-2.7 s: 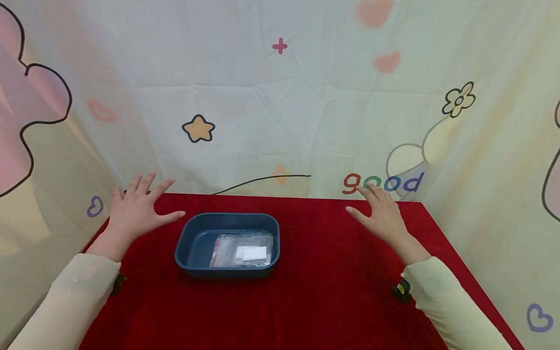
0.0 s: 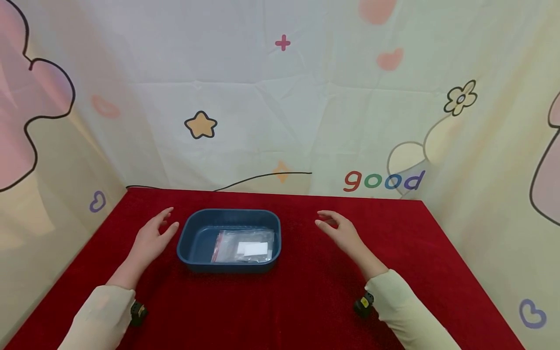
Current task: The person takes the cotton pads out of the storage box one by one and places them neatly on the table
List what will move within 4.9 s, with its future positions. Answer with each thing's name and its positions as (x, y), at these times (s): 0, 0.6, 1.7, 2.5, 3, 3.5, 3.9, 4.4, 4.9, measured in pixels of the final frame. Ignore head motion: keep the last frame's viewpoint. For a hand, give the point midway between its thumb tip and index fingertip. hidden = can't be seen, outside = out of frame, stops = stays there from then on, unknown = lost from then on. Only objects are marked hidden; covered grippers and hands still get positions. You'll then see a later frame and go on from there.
left hand: (186, 215) (189, 216) (193, 219) stops
right hand: (318, 214) (303, 209) (277, 206) (264, 207) (257, 212) (251, 216) (251, 219) (250, 221) (247, 227)

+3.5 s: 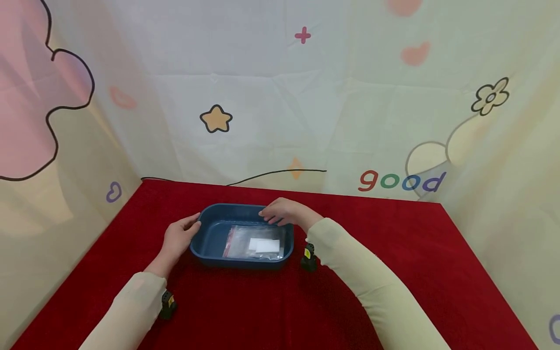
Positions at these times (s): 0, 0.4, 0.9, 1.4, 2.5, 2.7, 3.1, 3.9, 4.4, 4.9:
clear zip bag with white cotton pad: (255, 242) (255, 242) (255, 243) (255, 242) (253, 238) (254, 235) (256, 228) (257, 212) (264, 208) (278, 208)
right hand: (264, 212) (264, 216) (262, 218) (260, 224) (256, 221) (257, 218) (257, 212) (261, 198) (269, 193) (282, 192)

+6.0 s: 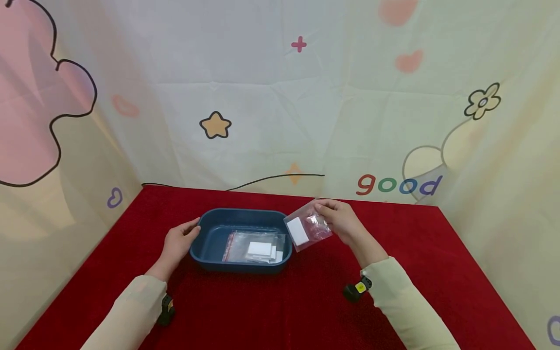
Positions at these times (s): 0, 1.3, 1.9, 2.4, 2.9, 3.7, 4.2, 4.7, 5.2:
clear zip bag with white cotton pad: (309, 225) (313, 238) (319, 248) (324, 252) (323, 253) (318, 252) stops
right hand: (314, 203) (318, 220) (327, 235) (335, 244) (335, 249) (332, 247) (334, 247) (335, 243) (336, 229)

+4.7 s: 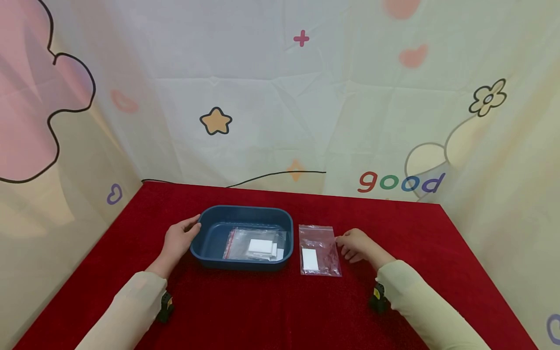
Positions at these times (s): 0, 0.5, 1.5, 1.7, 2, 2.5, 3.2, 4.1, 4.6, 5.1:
right hand: (336, 241) (337, 227) (323, 199) (319, 194) (311, 188) (290, 190) (268, 201) (257, 219) (257, 224) (255, 230)

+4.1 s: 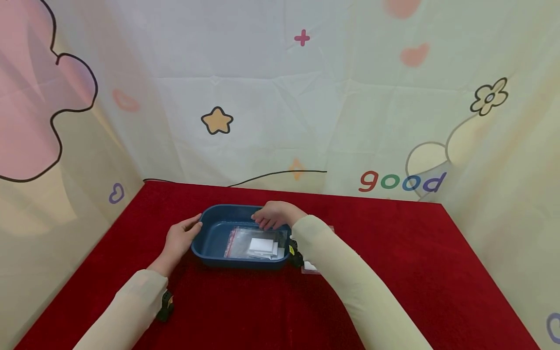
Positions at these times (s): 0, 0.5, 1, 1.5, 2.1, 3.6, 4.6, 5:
smaller clear zip bag with white cotton pad: (252, 243) (251, 244) (251, 243) (252, 240) (248, 232) (279, 215) (320, 227) (334, 238)
right hand: (258, 218) (257, 223) (256, 230) (257, 225) (253, 219) (290, 203) (325, 218) (338, 226)

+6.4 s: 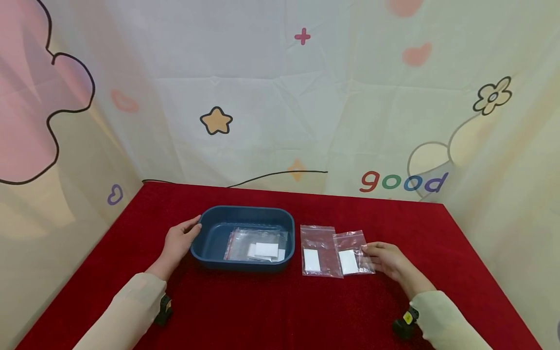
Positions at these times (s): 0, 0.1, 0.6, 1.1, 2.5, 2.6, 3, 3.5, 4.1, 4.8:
right hand: (358, 245) (359, 246) (363, 249) (365, 250) (366, 241) (366, 238) (362, 231) (349, 226) (327, 216) (305, 206)

